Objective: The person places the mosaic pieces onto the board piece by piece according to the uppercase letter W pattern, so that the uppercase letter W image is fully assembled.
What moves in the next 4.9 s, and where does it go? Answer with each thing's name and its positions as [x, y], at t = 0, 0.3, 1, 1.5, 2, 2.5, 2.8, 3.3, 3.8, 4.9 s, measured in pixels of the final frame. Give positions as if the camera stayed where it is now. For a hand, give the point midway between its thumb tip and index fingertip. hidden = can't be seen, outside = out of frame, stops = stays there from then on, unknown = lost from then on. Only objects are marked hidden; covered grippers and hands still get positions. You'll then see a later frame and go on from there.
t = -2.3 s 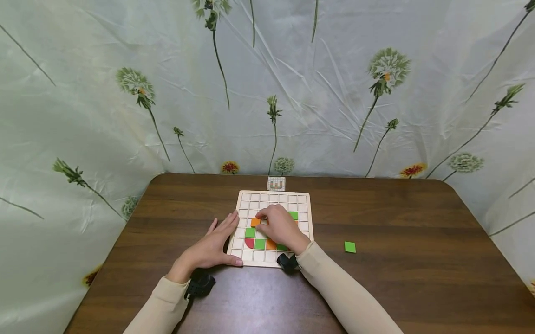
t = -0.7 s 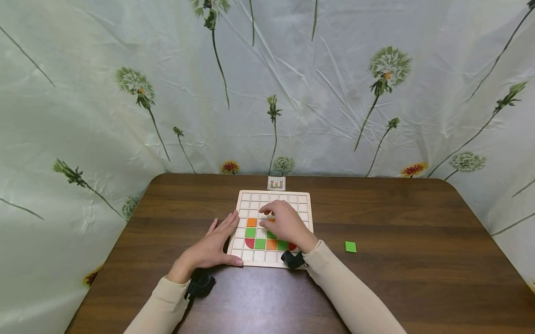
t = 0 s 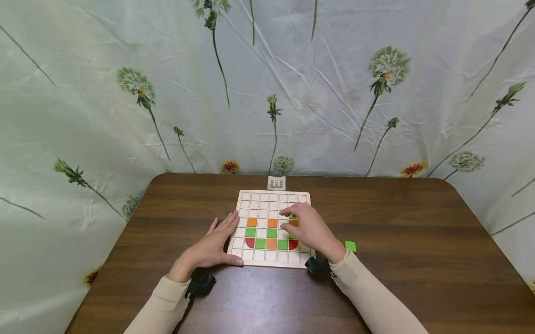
green square tile: [350, 246] [350, 246] [350, 246] [350, 246] [350, 246] [350, 247] [349, 246] [347, 243] [340, 238] [311, 229]
right hand: [278, 222] [291, 224] [331, 239] [346, 246] [349, 248] [350, 249] [350, 250] [348, 247] [342, 242] [311, 233]

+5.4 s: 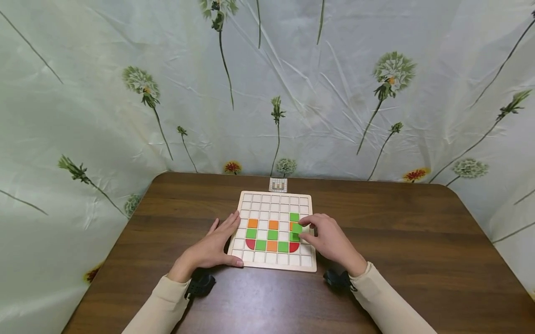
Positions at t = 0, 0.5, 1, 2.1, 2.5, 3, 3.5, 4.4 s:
green square tile: [298, 229] [284, 223] [274, 217] [256, 213] stops
right hand: [296, 232] [283, 225] [274, 219] [254, 214] stops

